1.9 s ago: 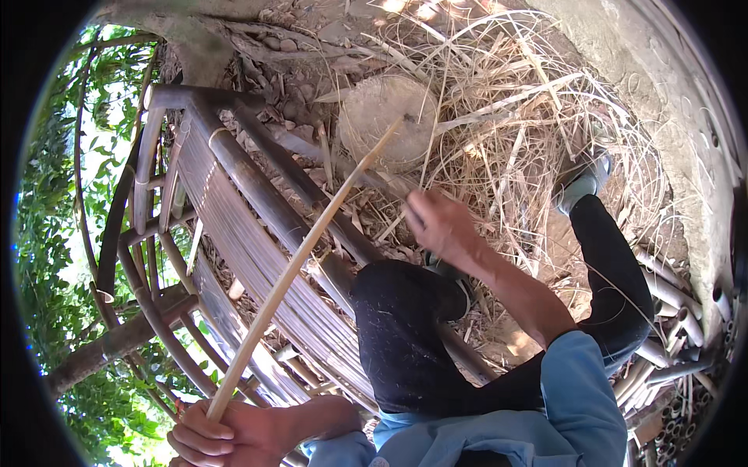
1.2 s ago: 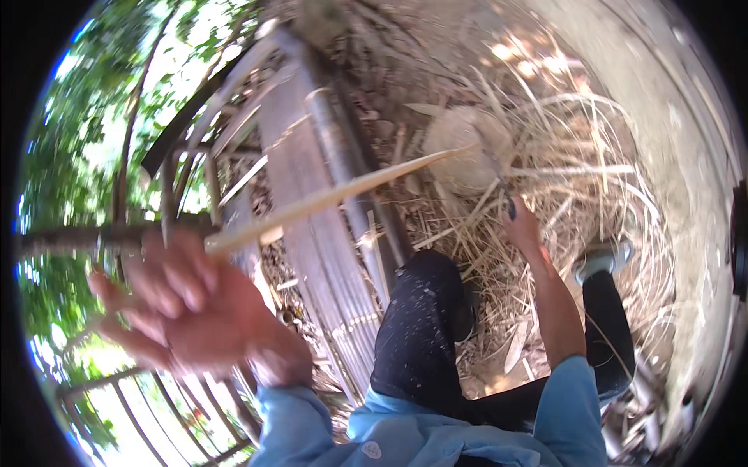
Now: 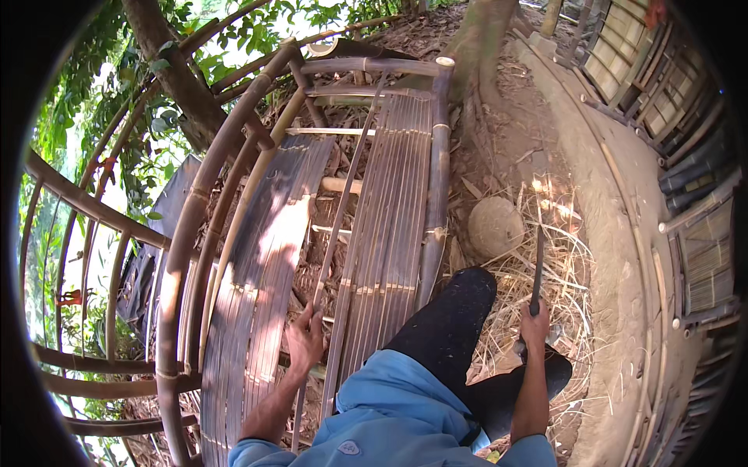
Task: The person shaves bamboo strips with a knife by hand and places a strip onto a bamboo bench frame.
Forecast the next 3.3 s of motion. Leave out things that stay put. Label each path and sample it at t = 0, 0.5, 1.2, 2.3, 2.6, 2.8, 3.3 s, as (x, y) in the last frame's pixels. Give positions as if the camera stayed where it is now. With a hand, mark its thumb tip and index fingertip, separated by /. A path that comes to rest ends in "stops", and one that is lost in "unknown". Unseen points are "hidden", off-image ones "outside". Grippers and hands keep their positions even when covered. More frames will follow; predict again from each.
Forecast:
long knife with black handle: (538, 280) (367, 242) (360, 252) (366, 264) (362, 260) (363, 260) (365, 232)
long bamboo strip: (332, 243) (344, 265) (348, 252) stops
small thin bamboo sliver: hidden hidden hidden hidden (337, 174) (281, 167) hidden
left hand: (316, 314)/(315, 306) (329, 327)/(324, 321) (331, 170)/(326, 174) (344, 158)/(344, 162) (332, 183)/(332, 186) (279, 185)/(282, 184) (331, 324)/(325, 322)
right hand: (524, 305)/(530, 303) (390, 276)/(385, 252) (386, 287)/(380, 264) (395, 295)/(384, 269) (393, 291)/(383, 267) (392, 291)/(383, 268) (382, 261)/(379, 237)

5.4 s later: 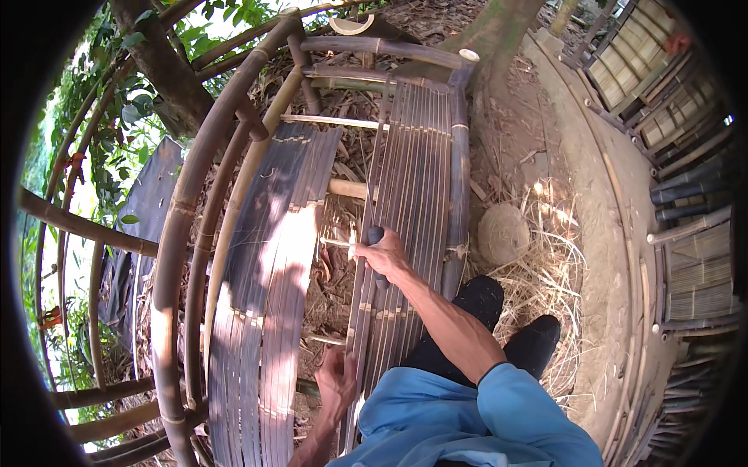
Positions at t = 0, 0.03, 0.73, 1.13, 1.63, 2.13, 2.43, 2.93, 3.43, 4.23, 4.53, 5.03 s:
long knife with black handle: (372, 217) (371, 216) (381, 214) (379, 203) (364, 248) (345, 332) (344, 355) (339, 340) (336, 346) stops
long bamboo strip: (361, 263) (360, 261) (368, 263) (368, 260) (357, 293) (348, 346) (344, 380) (337, 390) stops
left hand: (350, 358)/(349, 363) (350, 363)/(350, 370) (354, 394)/(355, 405) (349, 388)/(357, 400) (350, 359)/(341, 348) (346, 372)/(318, 366) (341, 437)/(315, 447) (342, 462)/outside outside outside outside (330, 466)/outside
right hand: (351, 245)/(365, 241) (351, 246)/(365, 240) (363, 239)/(373, 232) (364, 229)/(378, 228) (403, 271)/(406, 255) (378, 301)/(363, 302) (375, 320)/(360, 315) (371, 329)/(359, 318) (374, 337)/(356, 319) stops

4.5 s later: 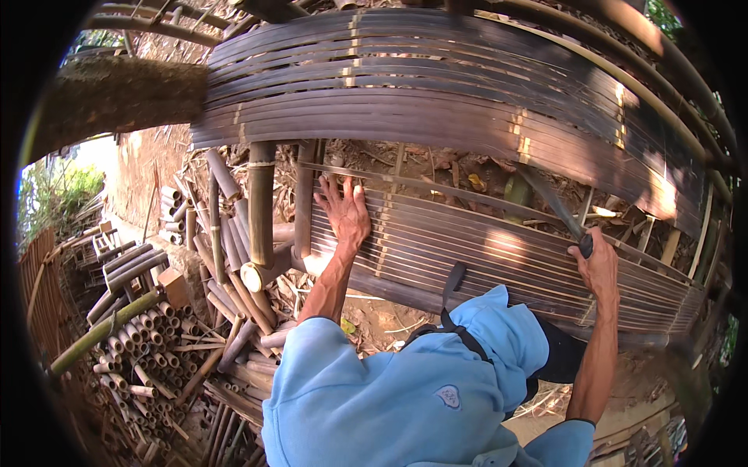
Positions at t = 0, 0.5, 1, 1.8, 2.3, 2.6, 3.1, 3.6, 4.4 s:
long knife with black handle: (559, 210) (551, 212) (550, 213) (544, 202) (554, 194) (555, 192) (548, 199) (537, 193) (640, 296)
long bamboo strip: (491, 201) (487, 197) (486, 201) (481, 194) (475, 214) (476, 213) (477, 217) (474, 214) (663, 276)
left hand: (358, 191)/(349, 180) (359, 175)/(355, 191) (353, 177)/(354, 187) (357, 180)/(332, 174) (356, 179)/(347, 181) (357, 179)/(348, 183) (353, 181)/(346, 182) (348, 180)/(342, 182) (438, 194)/(435, 180)
right hand: (572, 251)/(589, 241) (564, 253)/(582, 240) (563, 252)/(580, 240) (569, 230)/(584, 224) (564, 243)/(582, 239) (565, 245)/(584, 238) (562, 248)/(577, 239) (556, 241)/(568, 231) (629, 335)/(643, 313)

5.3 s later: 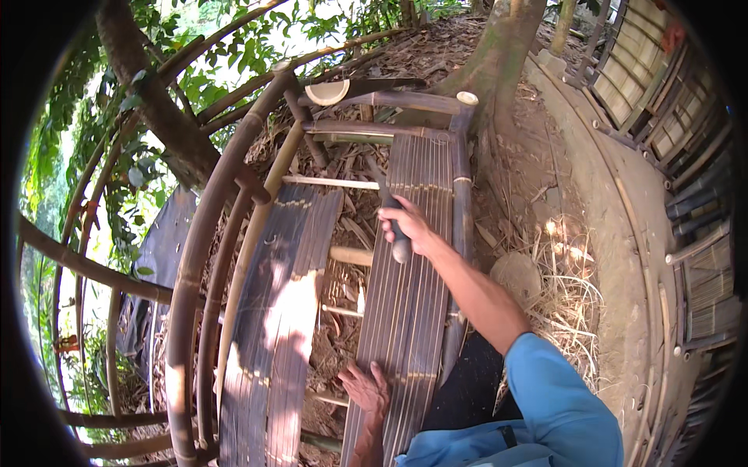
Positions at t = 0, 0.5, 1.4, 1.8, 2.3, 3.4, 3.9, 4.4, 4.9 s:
long knife with black handle: (389, 208) (419, 200) outside (581, 385) (582, 349) (582, 391) (602, 380) (588, 373) (585, 362)
long bamboo strip: hidden hidden hidden (296, 341) (417, 382) (523, 315) (613, 404) (636, 448) (632, 451)
left hand: (374, 363)/(353, 363) (376, 370)/(353, 369) (288, 399)/(272, 388) (291, 403)/(284, 393) (411, 402)/(414, 377) unknown
right hand: (379, 213)/(381, 201) (419, 214)/(421, 201) unknown

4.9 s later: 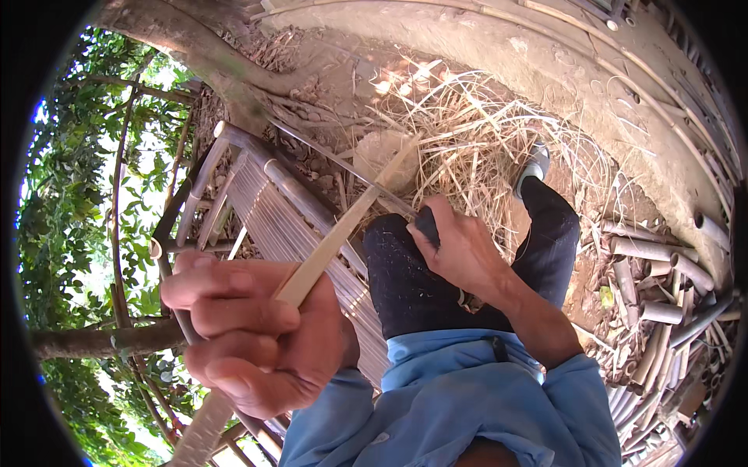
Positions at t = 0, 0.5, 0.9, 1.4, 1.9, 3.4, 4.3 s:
long knife with black handle: (368, 181) (367, 223) (398, 189) (423, 141) (402, 180) (419, 162) (326, 188)
long bamboo strip: (318, 259) (346, 236) (337, 202) (360, 135) (305, 215) (343, 204) (304, 202)
left hand: (211, 392)/(265, 363) (212, 380)/(263, 358) (161, 400)/(203, 351) (262, 158)/(299, 146) (79, 355)/(112, 303) (150, 179)/(186, 173) (190, 286)/(232, 254)
right hand: (414, 234)/(427, 205) (407, 256)/(418, 237) (425, 202)/(433, 190) (441, 166)/(449, 159) (433, 202)/(442, 191) (433, 186)/(440, 180) (375, 240)/(384, 217)

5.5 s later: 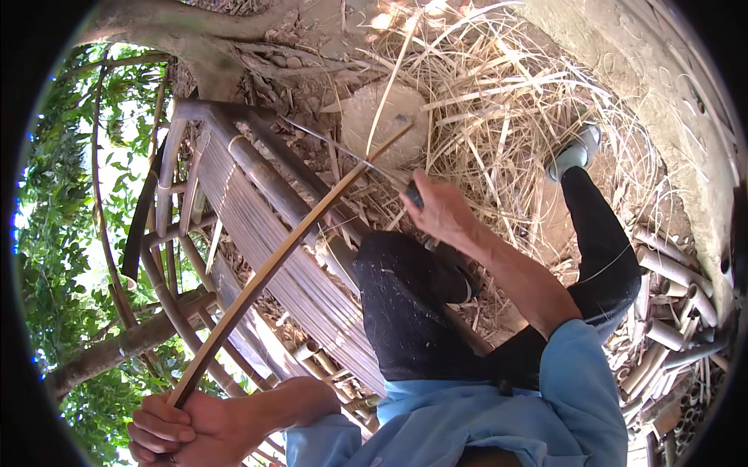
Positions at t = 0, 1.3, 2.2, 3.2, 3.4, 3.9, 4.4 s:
long knife with black handle: (365, 161) (319, 181) (322, 194) (399, 133) (415, 128) (253, 335) (336, 180)
long bamboo strip: (275, 263) (223, 333) (247, 283) (288, 240) (276, 250) (235, 301) (253, 269)
left hand: (144, 466)/(160, 457) outside/(164, 462) outside/(168, 447) (127, 451)/(152, 437) (123, 443)/(131, 423) (143, 456)/(142, 435) (140, 438)/(153, 439)
right hand: (397, 208)/(407, 198) (381, 247)/(398, 224) (378, 246)/(391, 236) (428, 162)/(436, 153) (438, 160)/(449, 151) (340, 324)/(340, 296) (376, 230)/(387, 212)

